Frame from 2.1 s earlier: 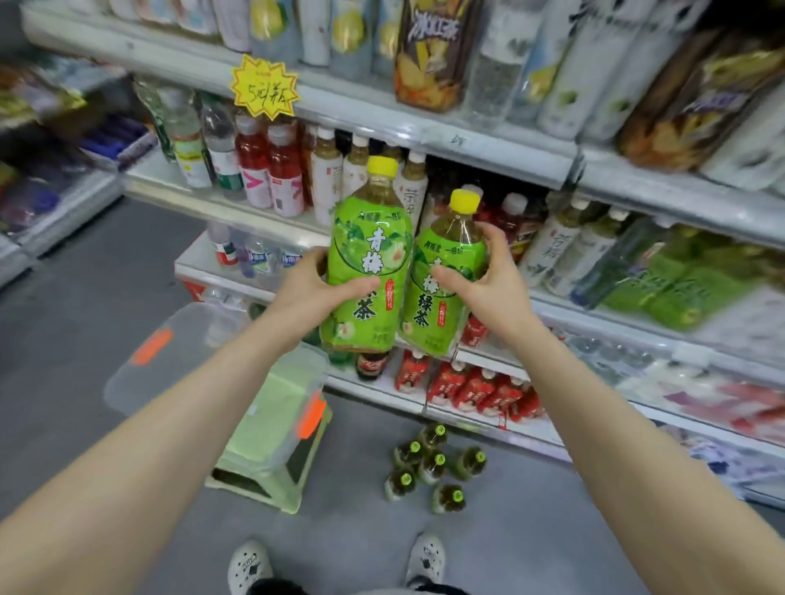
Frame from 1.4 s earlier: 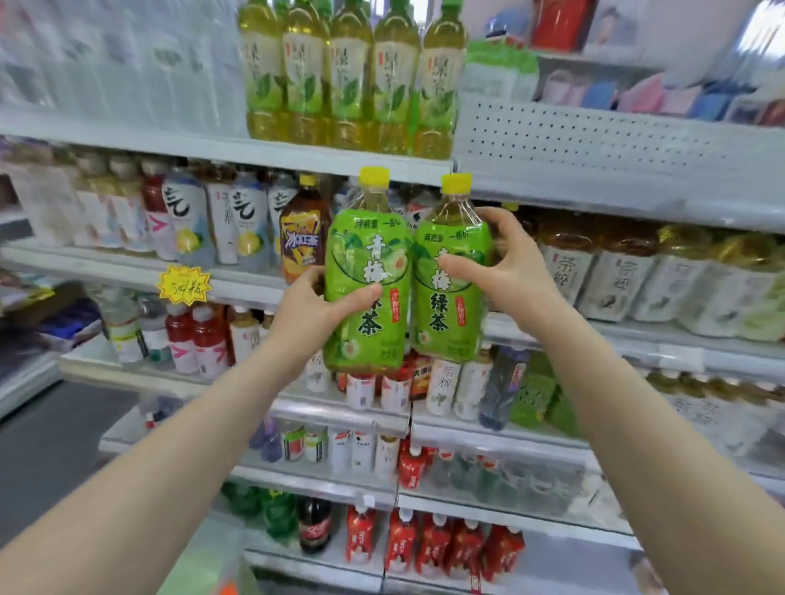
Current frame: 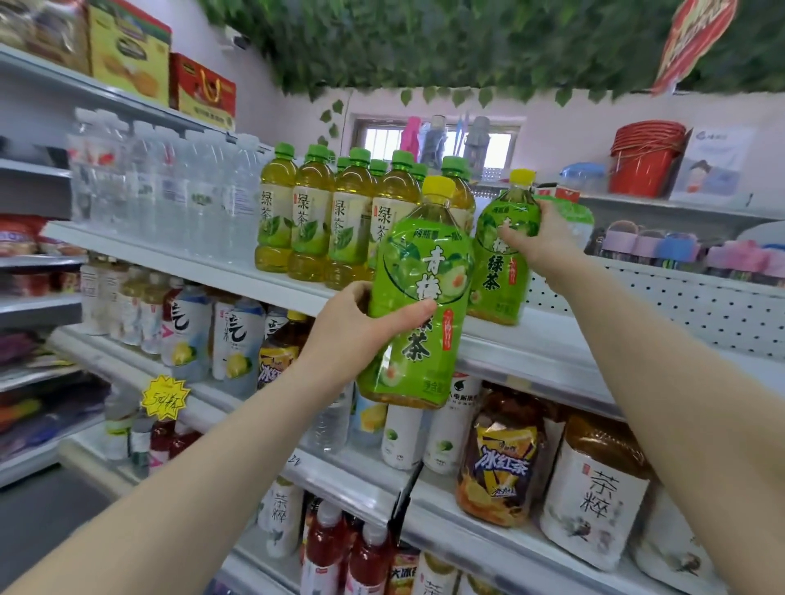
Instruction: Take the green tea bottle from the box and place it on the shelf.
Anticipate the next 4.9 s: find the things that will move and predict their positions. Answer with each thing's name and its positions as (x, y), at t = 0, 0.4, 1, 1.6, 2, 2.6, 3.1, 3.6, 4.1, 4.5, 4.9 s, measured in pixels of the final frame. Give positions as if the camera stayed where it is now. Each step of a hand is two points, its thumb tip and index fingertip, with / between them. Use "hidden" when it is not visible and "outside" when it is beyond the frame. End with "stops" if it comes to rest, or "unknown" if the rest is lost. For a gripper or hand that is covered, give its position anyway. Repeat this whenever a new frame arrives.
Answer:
green tea bottle with yellow cap: (503, 253) (492, 230) hidden hidden hidden hidden hidden hidden hidden hidden hidden
green tea bottle with yellow cap: (420, 298) (424, 351) (498, 230) (481, 247) (490, 249) (494, 251) (494, 251) hidden hidden hidden hidden
left hand: (435, 308)/(402, 292) (443, 358)/(421, 333) (428, 291)/(431, 252) (430, 304)/(433, 262) (429, 305)/(430, 269) (432, 299)/(436, 262) (485, 392)/(491, 356) outside unknown
right hand: (495, 234)/(527, 204) (421, 309)/(447, 256) (478, 193)/(523, 149) (450, 284)/(478, 194) (463, 300)/(495, 215) (473, 294)/(495, 220) (568, 418)/(596, 348) outside unknown

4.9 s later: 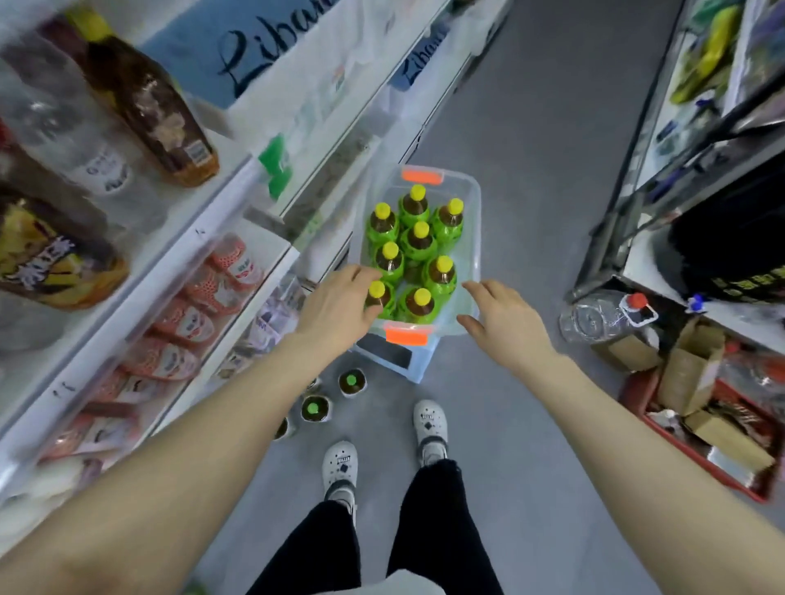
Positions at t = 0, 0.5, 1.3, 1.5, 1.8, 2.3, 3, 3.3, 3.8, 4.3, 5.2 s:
green tea bottle with yellow cap: (439, 278) (440, 270) (429, 214) (402, 245) (372, 274) (370, 269) (371, 267) (368, 273) (248, 463) hidden hidden
green tea bottle with yellow cap: (418, 244) (418, 244) (418, 244) (418, 244) (418, 244) (421, 248) (430, 251) (434, 228) (341, 356) hidden hidden
left hand: (379, 305)/(377, 273) (400, 312)/(393, 284) (450, 249)/(403, 217) (423, 258)/(385, 238) (393, 279)/(359, 272) (391, 268)/(358, 271) (393, 265)/(357, 268) (398, 275)/(352, 276) (297, 474)/(200, 467) unknown
right hand: (462, 320)/(469, 286) (449, 276)/(444, 257) (425, 174)/(446, 175) (425, 176)/(423, 192) (421, 256)/(425, 221) (412, 262)/(426, 233) (421, 258)/(439, 238) (426, 237)/(440, 200) (331, 375)/(318, 288) unknown

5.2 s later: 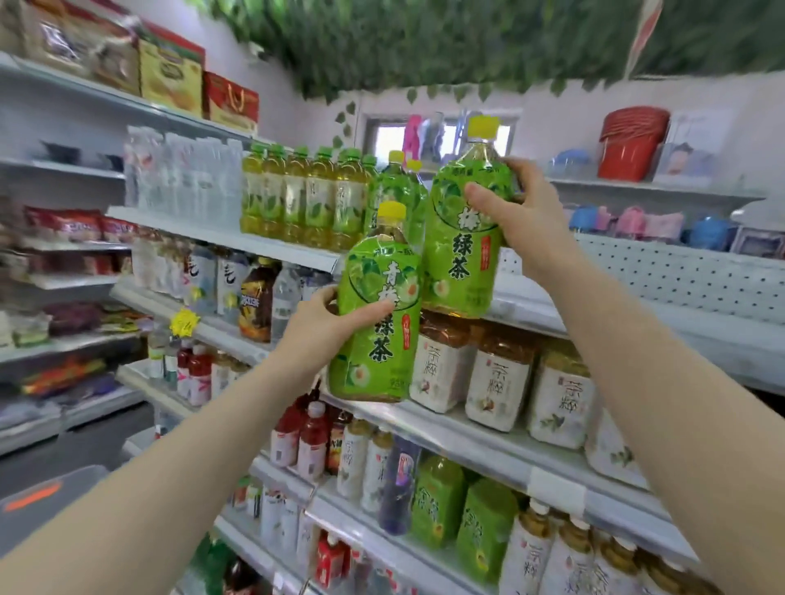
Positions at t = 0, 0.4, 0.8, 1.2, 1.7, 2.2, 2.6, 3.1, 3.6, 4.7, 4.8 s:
green tea bottle with yellow cap: (377, 310) (360, 281) (356, 280) (361, 290) (360, 292) (404, 272) (440, 195) (440, 221) (438, 219) (442, 227) (442, 227)
green tea bottle with yellow cap: (466, 224) (445, 196) (429, 214) (432, 215) (418, 212) (383, 183) hidden hidden hidden hidden hidden
left hand: (393, 306)/(366, 292) (364, 269)/(350, 266) (343, 262)/(344, 260) (346, 266)/(345, 262) (347, 270)/(345, 261) (370, 245)/(382, 242) (379, 223)/(384, 192) (382, 231)/(385, 195) (382, 245)/(387, 188) (384, 259)/(388, 223) (388, 274)/(395, 238)
right hand: (461, 184)/(492, 161) (438, 168)/(470, 151) (416, 186)/(455, 173) (422, 242)/(461, 179) (416, 213)/(438, 177) (366, 226)/(399, 204) (402, 157)/(436, 130) (406, 190)/(445, 165) (399, 247)/(431, 179) (428, 257)/(441, 210) (439, 273)/(454, 228)

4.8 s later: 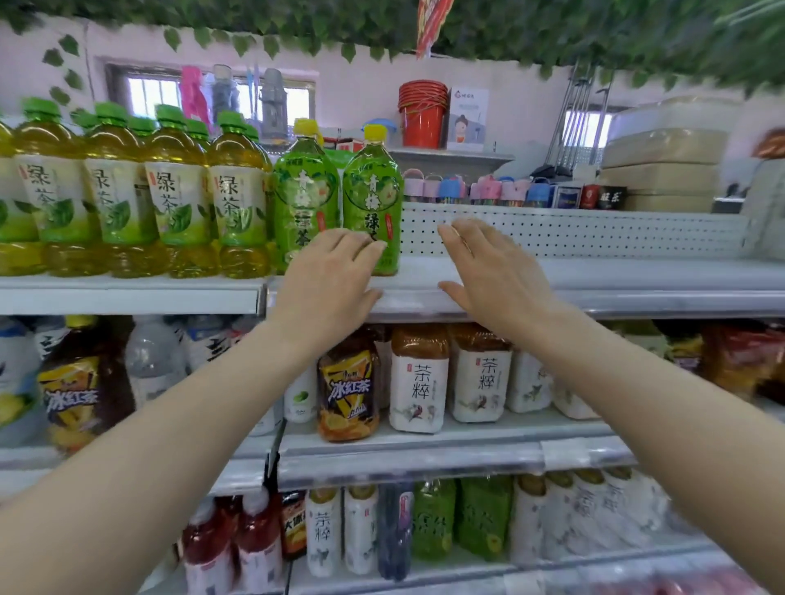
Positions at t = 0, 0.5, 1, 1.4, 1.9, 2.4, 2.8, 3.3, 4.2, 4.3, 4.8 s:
left hand: (373, 299)/(370, 246) (577, 447)/(586, 394) outside outside outside outside outside outside outside outside outside
right hand: (443, 283)/(449, 224) (673, 463)/(687, 403) outside outside outside outside outside outside outside outside outside

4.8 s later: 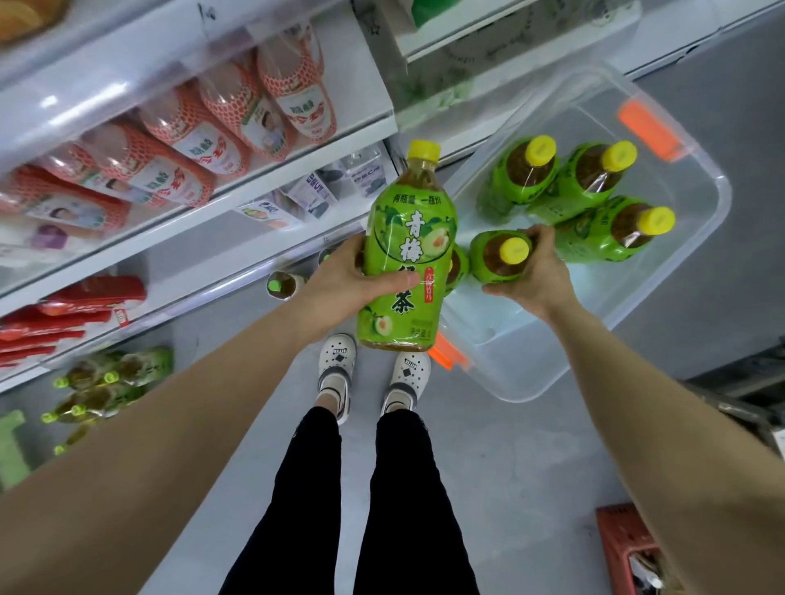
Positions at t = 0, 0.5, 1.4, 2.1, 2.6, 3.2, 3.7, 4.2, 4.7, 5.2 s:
green tea bottle with yellow cap: (407, 254) (385, 275) outside hidden hidden hidden hidden hidden hidden hidden
green tea bottle with yellow cap: (500, 258) (511, 273) outside hidden hidden hidden hidden hidden hidden hidden
left hand: (419, 282)/(400, 245) (400, 307)/(371, 268) outside unknown
right hand: (484, 290)/(525, 236) (489, 288)/(533, 259) outside unknown

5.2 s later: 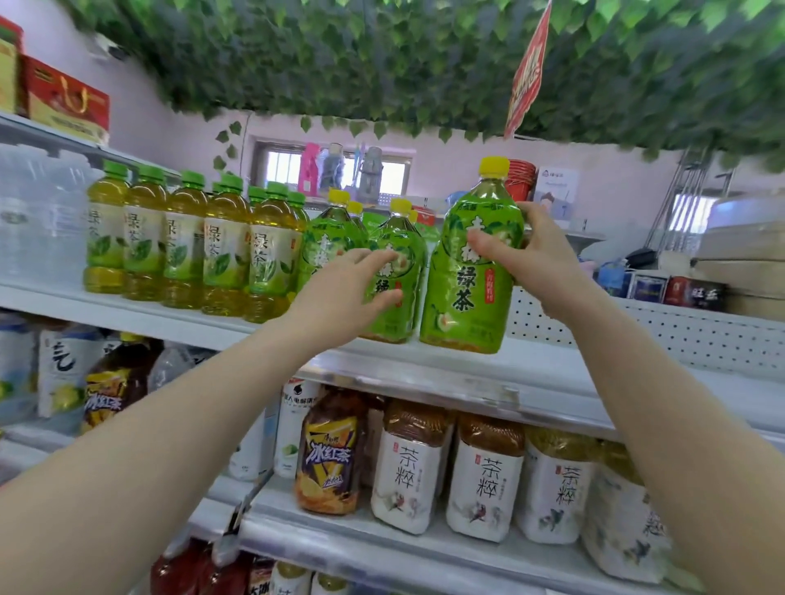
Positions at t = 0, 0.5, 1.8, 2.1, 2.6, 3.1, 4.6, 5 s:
green tea bottle with yellow cap: (473, 263) (453, 287) (448, 282) (449, 283) (449, 283) hidden hidden hidden
left hand: (402, 290)/(398, 247) (395, 310)/(398, 251) (401, 322)/(412, 247) (407, 314)/(408, 252) (490, 426)/(496, 368) outside outside outside
right hand: (465, 234)/(494, 208) (437, 268)/(478, 235) (427, 329)/(456, 244) (449, 320)/(468, 255) (559, 448)/(580, 383) outside unknown

